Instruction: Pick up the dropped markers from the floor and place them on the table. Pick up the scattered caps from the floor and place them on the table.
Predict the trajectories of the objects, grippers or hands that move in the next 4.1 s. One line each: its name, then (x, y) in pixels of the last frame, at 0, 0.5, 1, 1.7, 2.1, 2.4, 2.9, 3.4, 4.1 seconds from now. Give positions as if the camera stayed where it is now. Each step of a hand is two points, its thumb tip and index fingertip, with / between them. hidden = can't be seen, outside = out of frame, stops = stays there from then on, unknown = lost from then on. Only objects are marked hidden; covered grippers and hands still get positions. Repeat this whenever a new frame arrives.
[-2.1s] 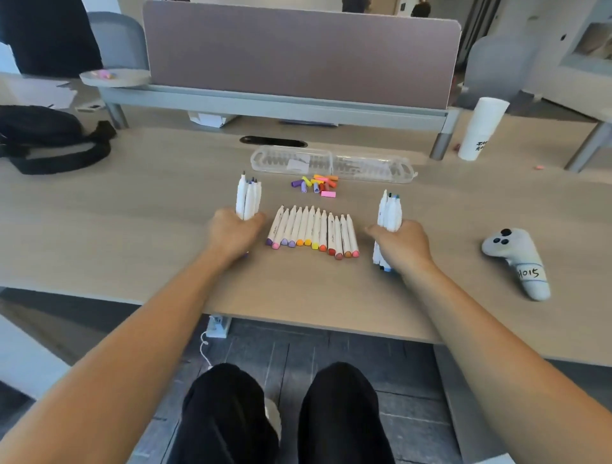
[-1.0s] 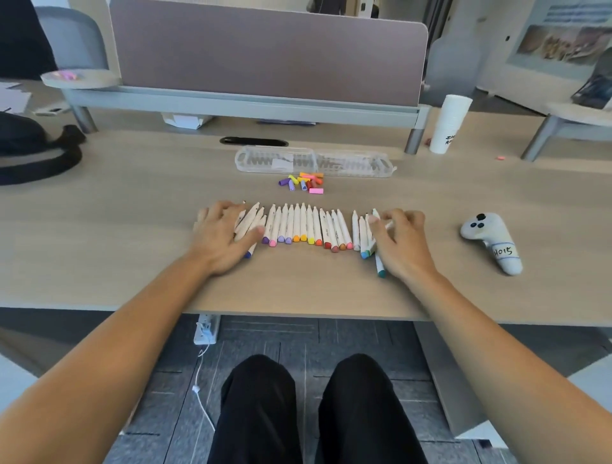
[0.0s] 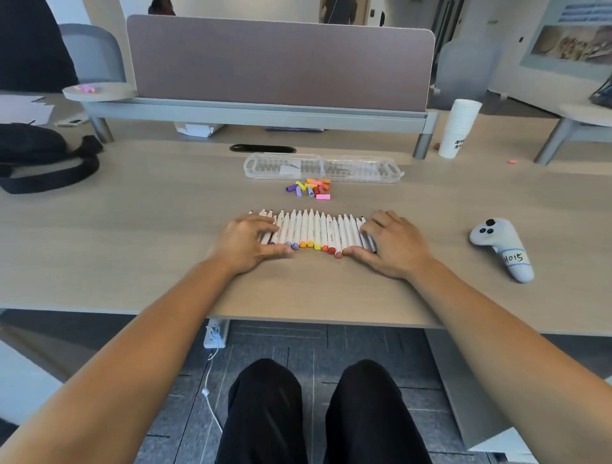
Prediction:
bunch of white markers with blue and brown ends: (263, 228) (275, 226) (276, 227) (263, 260) hidden hidden hidden hidden hidden
bunch of white markers with green and blue ends: (366, 235) (361, 235) (353, 232) (383, 245) (383, 245) hidden hidden hidden hidden
left hand: (291, 250)/(276, 228) (298, 246)/(285, 230) (290, 224)/(285, 229) (458, 323)/(455, 312) outside outside outside outside outside
right hand: (348, 249)/(363, 228) (340, 253)/(345, 226) (332, 250)/(329, 230) (560, 394)/(566, 396) outside outside unknown

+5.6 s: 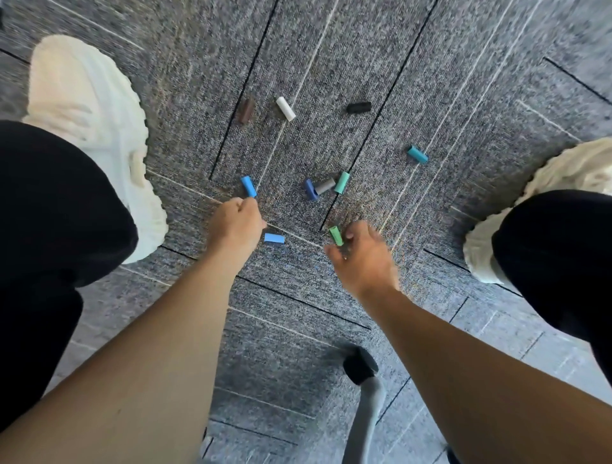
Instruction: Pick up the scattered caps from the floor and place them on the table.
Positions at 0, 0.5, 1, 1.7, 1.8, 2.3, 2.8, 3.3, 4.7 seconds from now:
light green cap: (336, 235) (312, 220) (287, 203) hidden hidden hidden hidden hidden hidden
dark teal cap: (417, 154) (417, 154) (417, 154) (417, 154) (417, 154) (402, 167) hidden hidden hidden
off-white cap: (286, 108) (286, 108) (286, 108) (286, 108) (286, 108) (286, 108) (286, 108) (286, 108) (278, 92)
bright blue cap: (249, 187) (249, 187) (268, 181) (279, 180) (283, 175) hidden hidden hidden hidden
left hand: (251, 205)/(263, 213) (224, 190)/(235, 192) (266, 171)/(251, 188) (286, 172)/(292, 181) (294, 162)/(297, 181) (334, 186)/(299, 193) (305, 183)/(310, 200) (329, 162)/(309, 176) (201, 92)/(208, 111)
right hand: (326, 241)/(342, 233) (275, 225)/(287, 243) (279, 217)/(278, 218) (332, 171)/(342, 189) (333, 167)/(339, 185) (407, 141)/(396, 153) (394, 137)/(407, 154) (368, 81)/(373, 98) (276, 77)/(273, 94)

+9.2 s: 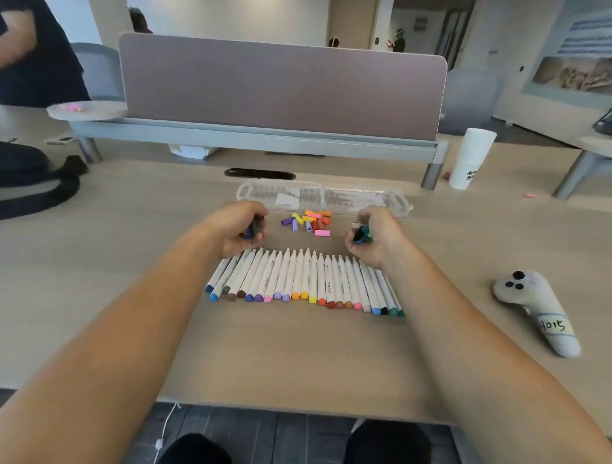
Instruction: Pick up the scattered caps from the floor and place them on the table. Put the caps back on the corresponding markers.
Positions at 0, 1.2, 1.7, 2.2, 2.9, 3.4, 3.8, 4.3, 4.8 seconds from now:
light green marker: hidden (393, 278) (393, 278) (393, 278) (393, 278) (394, 277) (397, 275) (399, 237) (396, 244)
left hand: (264, 215)/(264, 217) (278, 234)/(277, 231) (236, 272)/(241, 263) (230, 271)/(234, 264) (244, 228)/(248, 228) (230, 228)/(236, 231) (249, 235)/(255, 238) (346, 242)/(342, 228) (344, 246)/(346, 243)
right hand: (356, 221)/(355, 220) (376, 240)/(370, 246) (395, 250)/(384, 252) (377, 233)/(365, 233) (390, 245)/(391, 249) (390, 258)/(392, 258) (389, 271)/(395, 260) (397, 235)/(390, 235) (395, 244)/(390, 242)

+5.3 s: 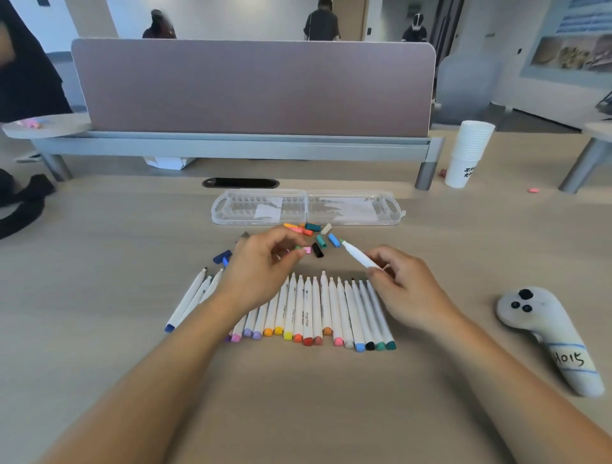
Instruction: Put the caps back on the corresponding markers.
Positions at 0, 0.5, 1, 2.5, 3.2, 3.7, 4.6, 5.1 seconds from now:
light green marker: (372, 268) (347, 279) (354, 287) (411, 274) (414, 274) (389, 275) (388, 291) (419, 269)
dark teal marker: (380, 316) hidden hidden (399, 287) (402, 275) (384, 281) (366, 296) (407, 276)
light green cap: (305, 254) (296, 247) (326, 266) (398, 255) (405, 245) (380, 251) (382, 268) (427, 249)
dark teal cap: (313, 227) (313, 227) (313, 227) hidden hidden (311, 233) (347, 269) (415, 242)
left hand: (303, 248)/(306, 246) (290, 236)/(291, 231) (316, 256)/(316, 254) (312, 226)/(319, 216) (306, 227)/(310, 227) (308, 224)/(313, 221) (340, 259)/(341, 259) (301, 235)/(314, 239)
right hand: (368, 265)/(359, 266) (338, 272)/(342, 294) (342, 280)/(345, 297) (390, 276)/(407, 284) (398, 260)/(391, 269) (375, 266)/(358, 273) (353, 279)/(349, 293) (392, 251)/(400, 260)

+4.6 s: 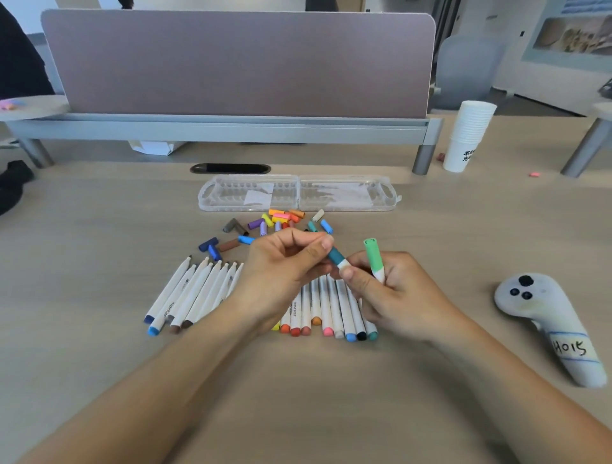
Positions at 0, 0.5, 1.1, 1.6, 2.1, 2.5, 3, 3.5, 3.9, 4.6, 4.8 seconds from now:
light green marker: (380, 278) (415, 255) (411, 261) (395, 280) (407, 266) (380, 281) (376, 286) (377, 304) (374, 305) (414, 274) (401, 271)
dark teal marker: (356, 283) (400, 262) (405, 256) (401, 260) (398, 264) (368, 281) (364, 281) (365, 297) (361, 299) (414, 252) (395, 267)
turquoise marker: (365, 318) (365, 318) (365, 318) (380, 303) (393, 276) (346, 279) (343, 279) (354, 309) (346, 309) (405, 251) (389, 267)
light green cap: (373, 254) (422, 233) (407, 235) (377, 268) (392, 247) (367, 260) (363, 266) (364, 260) (364, 258) (426, 244) (401, 238)
dark teal cap: (336, 255) (409, 226) (400, 227) (391, 237) (383, 248) (353, 259) (349, 258) (351, 256) (352, 251) (425, 222) (395, 231)
turquoise cap: (312, 227) (312, 227) (312, 227) (317, 219) (323, 210) (289, 231) (320, 250) (330, 259) (332, 256) (413, 219) (385, 232)
left hand: (328, 244)/(330, 244) (288, 220)/(301, 224) (282, 201)/(273, 231) (316, 222)/(295, 215) (323, 215)/(323, 204) (285, 221)/(285, 215) (308, 241)/(314, 234) (322, 244)/(327, 244) (328, 242)/(332, 240) (297, 228)/(290, 261) (266, 219)/(258, 247)
right hand: (343, 265)/(338, 280) (385, 236)/(393, 245) (377, 235)/(398, 259) (366, 287)/(386, 290) (380, 264)/(395, 274) (337, 270)/(341, 291) (332, 269)/(335, 287) (332, 267)/(330, 298) (328, 265)/(325, 291) (394, 246)/(399, 245) (371, 248)/(384, 265)

